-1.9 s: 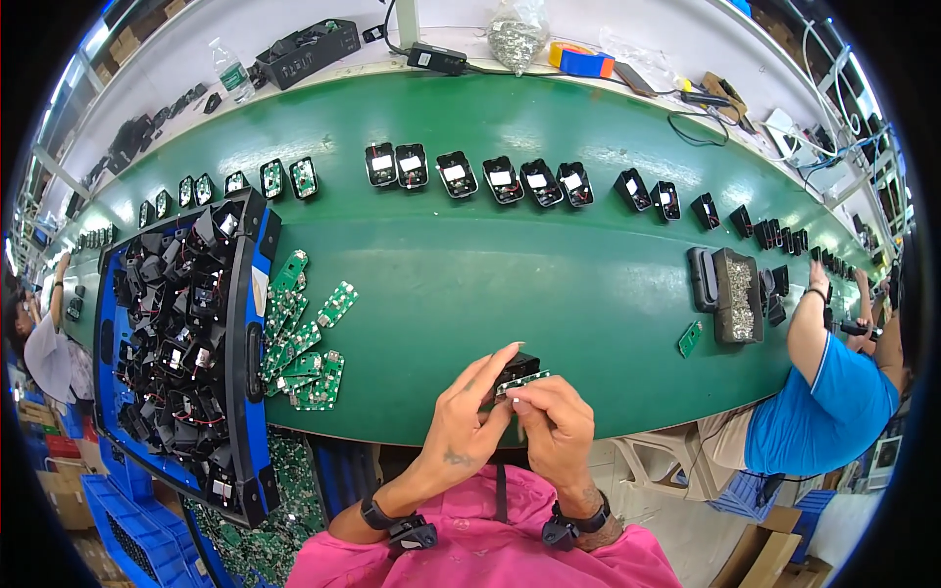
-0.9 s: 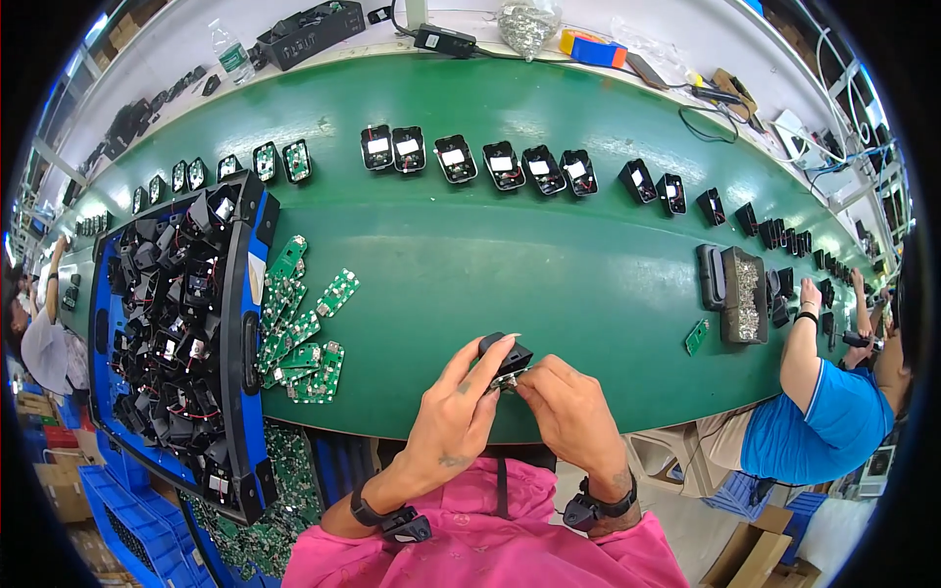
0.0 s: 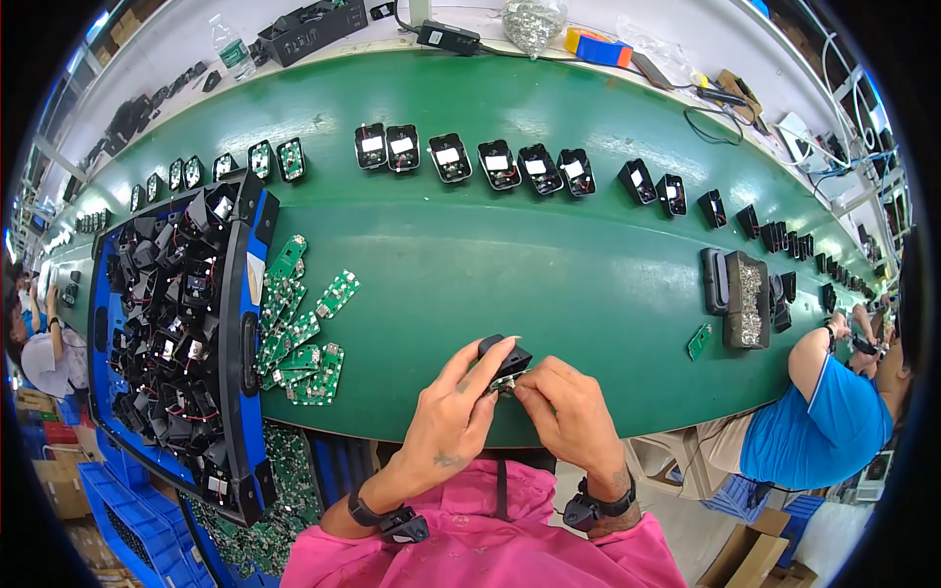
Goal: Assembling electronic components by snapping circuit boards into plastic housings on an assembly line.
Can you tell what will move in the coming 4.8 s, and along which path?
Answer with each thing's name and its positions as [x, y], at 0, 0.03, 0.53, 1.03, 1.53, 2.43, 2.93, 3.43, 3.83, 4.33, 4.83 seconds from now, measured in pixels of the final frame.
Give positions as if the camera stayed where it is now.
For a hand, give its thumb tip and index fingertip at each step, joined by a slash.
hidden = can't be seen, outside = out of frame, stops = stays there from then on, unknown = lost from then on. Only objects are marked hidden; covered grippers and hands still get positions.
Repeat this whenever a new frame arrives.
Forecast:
black plastic housing: [506, 359] [506, 358] [497, 348] [527, 358] [560, 340] [476, 333] [444, 319] [339, 172] [328, 158] [301, 149] [301, 149]
green circuit board: [506, 382] [508, 380] [508, 366] [536, 368] [559, 365] [476, 333] [442, 317] [339, 171] [327, 156] [301, 146] [301, 146]
black plastic housing: [370, 146] [370, 146] [370, 146] [370, 146] [370, 146] [370, 146] [370, 146] [370, 146] [311, 137] [259, 134] [501, 351]
left hand: [488, 394]/[508, 336] [489, 393]/[510, 336] [497, 386]/[492, 321] [515, 383]/[530, 329] [534, 361]/[562, 313] [467, 344]/[470, 293] [437, 330]/[428, 273] [370, 319]/[358, 281] [391, 351]/[393, 320] [380, 352]/[390, 320] [458, 343]/[474, 316]
right hand: [521, 392]/[524, 389] [520, 392]/[524, 389] [527, 377]/[533, 371] [545, 372]/[543, 384] [562, 365]/[571, 375] [489, 337]/[492, 299] [453, 312]/[452, 280] [335, 165]/[349, 156] [332, 143]/[345, 132] [360, 184]/[356, 124] [685, 330]/[705, 331]

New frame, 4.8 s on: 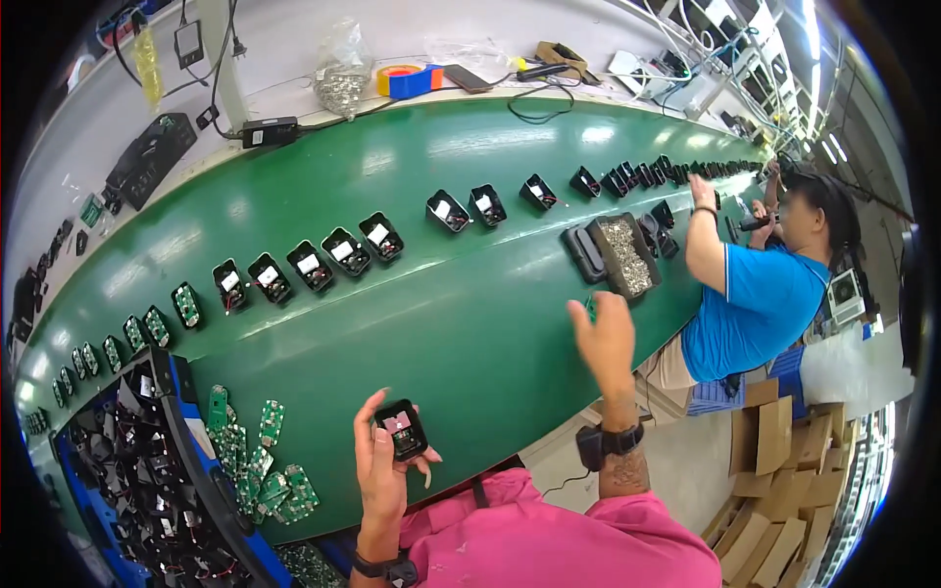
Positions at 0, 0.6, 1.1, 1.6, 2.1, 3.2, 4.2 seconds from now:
black plastic housing: [400, 431] [420, 420] [427, 421] [423, 409] [440, 406] [427, 419] [426, 417]
green circuit board: [591, 307] [467, 363] [419, 404] [416, 423] [436, 421] [430, 444] [432, 436]
left hand: [375, 425]/[379, 393] [399, 415]/[408, 392] [410, 413]/[418, 392] [421, 420]/[406, 385] [444, 427]/[421, 386] [431, 453]/[401, 388] [433, 449]/[390, 386]
right hand: [566, 313]/[586, 304] [480, 370]/[479, 355] [445, 404]/[437, 395] [457, 424]/[432, 412] [442, 415]/[439, 408] [457, 440]/[458, 441] [456, 440]/[459, 441]

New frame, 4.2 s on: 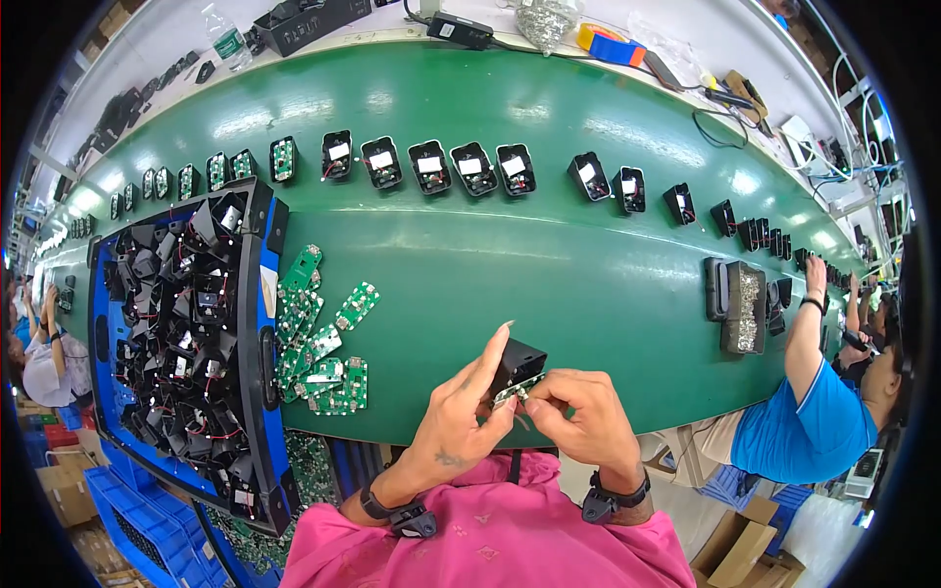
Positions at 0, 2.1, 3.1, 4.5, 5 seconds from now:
black plastic housing: [516, 367] [492, 327] [476, 323] [510, 348] [512, 321]
green circuit board: [516, 390] [497, 341] [487, 334] [518, 343] [519, 330]
left hand: [507, 402]/[499, 322] [496, 353]/[483, 295] [480, 336]/[467, 296] [503, 350]/[499, 311] [513, 352]/[506, 297]
right hand: [534, 403]/[535, 405] [503, 353]/[503, 354] [502, 345]/[504, 361] [526, 354]/[531, 340] [527, 343]/[531, 311]

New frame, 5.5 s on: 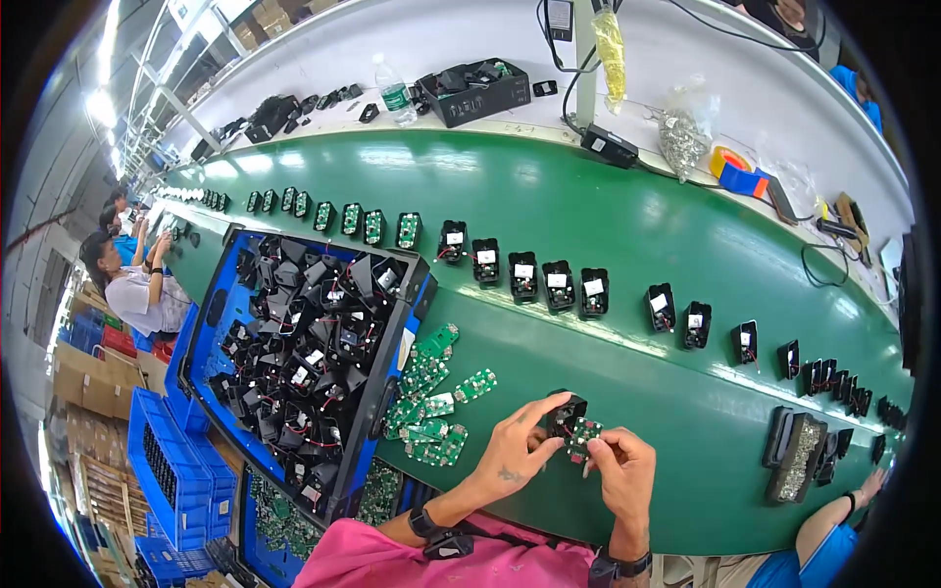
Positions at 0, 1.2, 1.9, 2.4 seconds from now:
black plastic housing: [566, 416] [581, 432] [577, 431] [586, 378]
green circuit board: [582, 440] [582, 435] [576, 430] [586, 377]
left hand: [561, 444]/[567, 397] [564, 446]/[577, 405] [566, 431]/[577, 401] [576, 380]/[586, 351]
right hand: [592, 444]/[593, 448] [589, 432]/[594, 439] [586, 428]/[593, 397] [595, 376]/[596, 354]

